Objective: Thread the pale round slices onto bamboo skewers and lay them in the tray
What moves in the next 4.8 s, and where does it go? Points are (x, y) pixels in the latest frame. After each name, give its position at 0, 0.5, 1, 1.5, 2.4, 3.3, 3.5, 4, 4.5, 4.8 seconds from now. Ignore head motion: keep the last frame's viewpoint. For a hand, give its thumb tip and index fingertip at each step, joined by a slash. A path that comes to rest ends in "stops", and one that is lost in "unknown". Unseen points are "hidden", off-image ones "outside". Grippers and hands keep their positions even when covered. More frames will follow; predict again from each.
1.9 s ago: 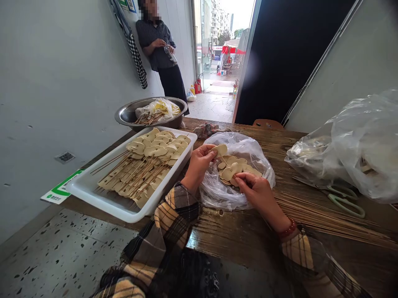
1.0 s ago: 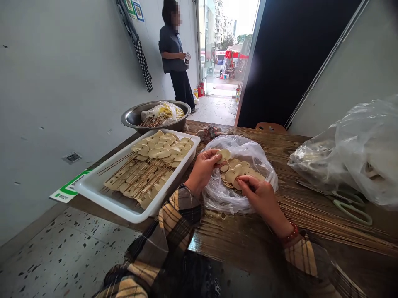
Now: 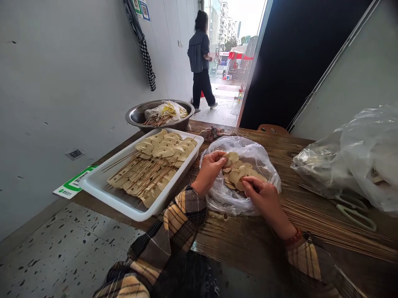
bamboo skewer with pale slices: (239, 175) (238, 174) (240, 173) (239, 172) (239, 173) (258, 162) (257, 160) (254, 163) (249, 164) (238, 175)
pale round slice: (231, 157) (233, 158) (237, 162) (236, 161) (234, 159) (258, 152) (256, 152) (252, 154) (246, 157) (232, 166)
pale round slice: hidden hidden hidden hidden hidden hidden hidden (234, 165) (226, 157) (220, 151)
left hand: (231, 158)/(230, 157) (232, 160)/(231, 157) (239, 163)/(236, 153) (239, 163)/(239, 162) (237, 160)/(236, 159) (240, 163)/(239, 162) (237, 178)/(244, 173) (235, 180)/(237, 180) (228, 157)/(222, 154) (220, 150)/(217, 148)
right hand: (243, 182)/(239, 182) (243, 181)/(239, 183) (245, 180)/(240, 181) (243, 181)/(238, 181) (242, 180)/(238, 182) (262, 169)/(257, 174) (262, 169)/(257, 172) (258, 170)/(253, 174) (254, 174)/(250, 179) (243, 182)/(241, 188)

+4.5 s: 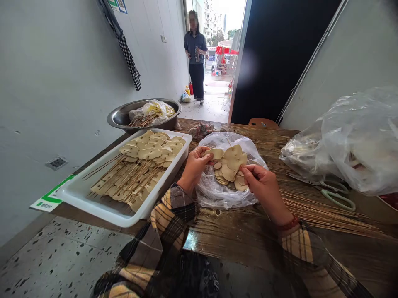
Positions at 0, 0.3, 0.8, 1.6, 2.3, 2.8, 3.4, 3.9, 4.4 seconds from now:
bamboo skewer with pale slices: (236, 160) (227, 172) stops
pale round slice: (233, 153) (220, 163) (220, 165) (220, 164) (220, 164) (220, 163) hidden hidden hidden
pale round slice: (215, 154) (207, 149) (206, 149) (208, 151) (214, 152) (213, 151) (221, 154) stops
left hand: (216, 154)/(211, 152) (207, 148)/(205, 146) (207, 148)/(205, 147) (210, 149)/(207, 149) (213, 152)/(209, 152) (213, 151)/(209, 151) (220, 155)/(214, 155) (219, 154)/(220, 155) (218, 152)/(223, 154)
right hand: (241, 168)/(239, 174) (232, 178)/(230, 183) (231, 179)/(229, 183) (231, 179)/(229, 181) (232, 180)/(230, 181) (231, 178)/(229, 181) stops

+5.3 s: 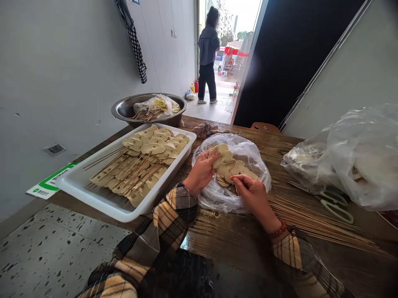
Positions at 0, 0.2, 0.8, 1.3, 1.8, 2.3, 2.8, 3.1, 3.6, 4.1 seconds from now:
bamboo skewer with pale slices: (228, 170) (229, 169) (247, 159) (246, 159) (247, 160) (229, 171) stops
pale round slice: (221, 151) (224, 153) (244, 145) (243, 145) (244, 145) (223, 157) (222, 163) stops
pale round slice: hidden hidden hidden (227, 164) (226, 159) (211, 147) stops
left hand: (223, 152)/(225, 150) (226, 154)/(228, 152) (225, 155)/(226, 155) (229, 174)/(237, 169) (226, 163)/(223, 164) (211, 147)/(209, 146) (209, 147)/(208, 146) (209, 147)/(207, 147) (210, 148)/(209, 148) (211, 150)/(210, 148)
right hand: (233, 179)/(229, 181) (233, 178)/(230, 181) (251, 169)/(247, 173) (250, 169)/(246, 173) (251, 169)/(246, 171) (238, 179)/(234, 183) (239, 185)/(236, 186) stops

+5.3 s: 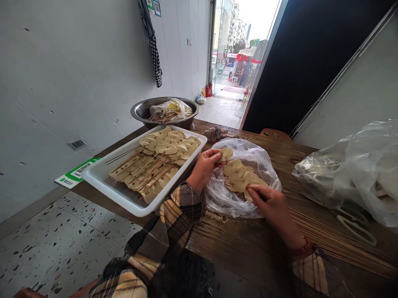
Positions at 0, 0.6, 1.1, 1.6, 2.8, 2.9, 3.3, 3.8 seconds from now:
left hand: (225, 154)/(222, 154) (227, 155)/(226, 153) (225, 150)/(225, 150) (228, 153)/(228, 156) (226, 153)/(227, 155) (226, 153)/(227, 155) (225, 155)/(229, 158) (226, 159)/(228, 162)

